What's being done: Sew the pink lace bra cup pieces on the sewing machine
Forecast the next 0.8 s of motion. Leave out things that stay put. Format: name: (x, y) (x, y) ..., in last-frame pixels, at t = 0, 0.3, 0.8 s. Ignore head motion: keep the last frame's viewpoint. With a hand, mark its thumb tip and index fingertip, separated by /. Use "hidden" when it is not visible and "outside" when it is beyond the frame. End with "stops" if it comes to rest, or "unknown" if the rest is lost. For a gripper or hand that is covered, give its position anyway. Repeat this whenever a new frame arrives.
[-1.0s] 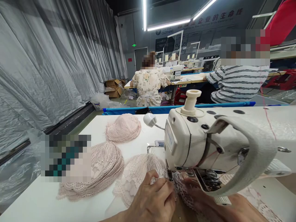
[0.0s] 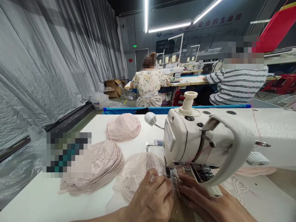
left hand: (172, 189)/(172, 194) (173, 191)/(179, 190) (172, 201)/(170, 202)
right hand: (190, 197)/(177, 188) (194, 193)/(184, 192) (186, 189)/(178, 179)

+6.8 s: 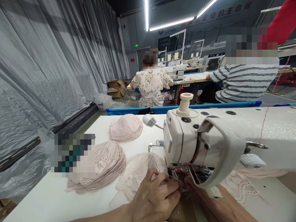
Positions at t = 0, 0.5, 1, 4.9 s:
pink lace bra cup piece: (181, 181) (185, 183) (188, 182) (179, 185)
left hand: (179, 198)/(178, 193) (179, 196)/(181, 191) (181, 195)/(183, 190) (180, 200)/(174, 194)

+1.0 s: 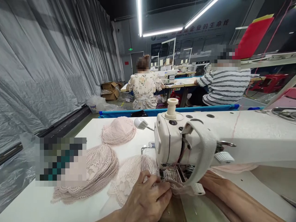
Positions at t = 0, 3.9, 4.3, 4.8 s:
pink lace bra cup piece: (177, 182) (170, 186) stops
left hand: (170, 195)/(173, 190) (170, 201)/(165, 195) (176, 206)/(164, 192) (174, 206)/(167, 191)
right hand: (197, 185)/(189, 187) (177, 194)/(169, 188) (178, 196)/(170, 188) (180, 191)/(169, 187)

